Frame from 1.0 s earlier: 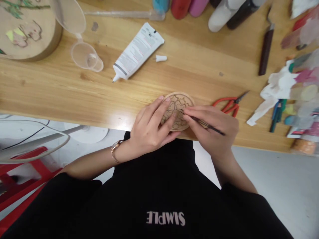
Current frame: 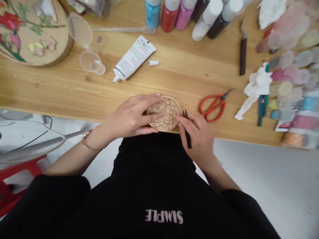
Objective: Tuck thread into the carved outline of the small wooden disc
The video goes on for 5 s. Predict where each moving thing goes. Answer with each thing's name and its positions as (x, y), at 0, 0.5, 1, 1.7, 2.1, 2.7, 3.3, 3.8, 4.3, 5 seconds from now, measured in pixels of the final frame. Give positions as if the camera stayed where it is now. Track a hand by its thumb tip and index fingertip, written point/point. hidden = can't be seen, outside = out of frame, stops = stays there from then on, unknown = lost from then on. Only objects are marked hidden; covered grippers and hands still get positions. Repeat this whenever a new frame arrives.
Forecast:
black tweezers: (187, 129) (180, 123) (178, 123) (178, 124) (178, 124) (192, 122) (181, 122) stops
left hand: (157, 132)/(163, 117) (157, 133)/(165, 116) (159, 134)/(161, 114) (165, 137)/(167, 116) (165, 136)/(164, 115) (166, 133)/(163, 115) stops
right hand: (182, 123)/(175, 118) (175, 120)/(165, 115) (175, 120)/(165, 116) (175, 121)/(166, 116) (174, 121)/(166, 116) (182, 117)/(181, 102) (172, 118)/(166, 114) (172, 118)/(166, 114) (172, 117)/(165, 117) (172, 120)/(167, 115)

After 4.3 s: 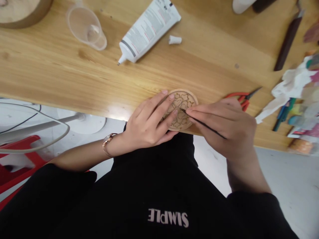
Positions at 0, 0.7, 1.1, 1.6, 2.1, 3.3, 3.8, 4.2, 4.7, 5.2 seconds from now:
black tweezers: (203, 124) (202, 126) (202, 126) (202, 126) (203, 124) (205, 127) (206, 124) (216, 129) (198, 121) (197, 122)
left hand: (177, 134)/(178, 113) (177, 132)/(180, 113) (176, 133)/(180, 113) (177, 132)/(178, 112) (177, 132)/(178, 113) (179, 132)/(180, 119) (177, 133)/(187, 118) (176, 132)/(184, 120) (177, 132)/(185, 118) (178, 132)/(181, 120)
right hand: (192, 118)/(184, 117) (189, 120)/(186, 115) (189, 120)/(185, 116) (190, 120)/(187, 116) (189, 117)/(186, 115) (192, 121)/(188, 117) (190, 118)/(186, 114) (201, 120)/(194, 112) (192, 116)/(183, 109) (188, 119)/(183, 111)

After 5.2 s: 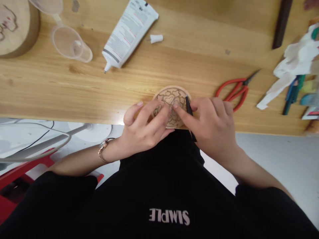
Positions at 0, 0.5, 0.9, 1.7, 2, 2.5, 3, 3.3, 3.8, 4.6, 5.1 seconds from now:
black tweezers: (190, 117) (190, 117) (190, 117) (197, 116) (200, 111) (199, 108) (200, 103) (201, 104) (201, 108) (201, 113) (218, 114)
left hand: (174, 130)/(175, 117) (175, 128)/(170, 114) (175, 128)/(170, 113) (176, 129)/(168, 115) (175, 129)/(168, 116) (175, 130)/(171, 118) (175, 129)/(169, 113) (174, 130)/(171, 112) (173, 129)/(172, 111) (176, 129)/(170, 111) (176, 129)/(167, 116)
right hand: (182, 115)/(176, 107) (184, 114)/(176, 107) (186, 111)/(177, 106) (184, 113)/(179, 110) (185, 111)/(180, 112) (185, 110)/(177, 112) (186, 106)/(180, 109) (187, 108)/(180, 109) (185, 109)/(179, 109) (187, 112)/(181, 111) (201, 112)/(196, 111)

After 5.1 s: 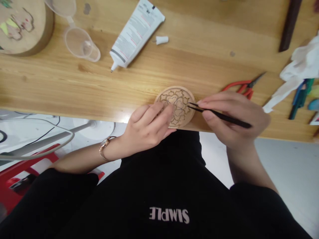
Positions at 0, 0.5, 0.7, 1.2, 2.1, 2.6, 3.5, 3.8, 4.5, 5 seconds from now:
black tweezers: (220, 116) (198, 132) (197, 131) (195, 132) (197, 127) stops
left hand: (178, 128)/(170, 115) (177, 129)/(173, 112) (177, 129)/(173, 111) (172, 128)/(180, 111) (175, 130)/(179, 108) (173, 129)/(177, 111) (176, 130)/(175, 111) (170, 128)/(168, 114) (176, 130)/(173, 115) (179, 128)/(174, 111)
right hand: (203, 112)/(199, 112) (189, 118)/(176, 106) (190, 119)/(177, 107) (191, 119)/(176, 108) (194, 117)/(175, 107) stops

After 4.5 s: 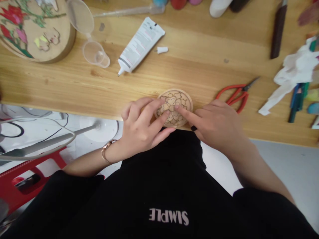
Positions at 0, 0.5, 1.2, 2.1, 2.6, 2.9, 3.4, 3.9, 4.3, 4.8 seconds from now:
black tweezers: (194, 127) (194, 127) (194, 128) (196, 128) (193, 126) (193, 126) (191, 129) (189, 126) (220, 103) (196, 113)
right hand: (194, 117)/(176, 108) (193, 117)/(176, 109) (194, 117)/(177, 109) (193, 117)/(177, 110) (194, 116)/(176, 108) (193, 116)/(176, 108) (185, 119)/(175, 107) (182, 115)/(175, 108) (297, 84)/(204, 92) (182, 111)/(175, 111)

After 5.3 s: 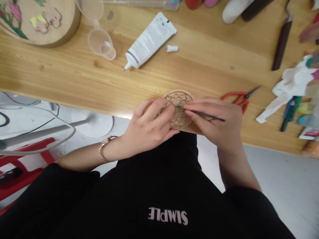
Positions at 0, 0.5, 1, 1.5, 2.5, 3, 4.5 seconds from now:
black tweezers: (202, 114) (204, 113) (203, 115) (201, 115) (201, 116) (217, 123) (216, 98)
right hand: (188, 111)/(181, 111) (188, 110)/(183, 108) (188, 110)/(182, 109) (187, 111)/(180, 110) (187, 111)/(182, 108) (202, 117)/(196, 107) (216, 112)/(205, 96)

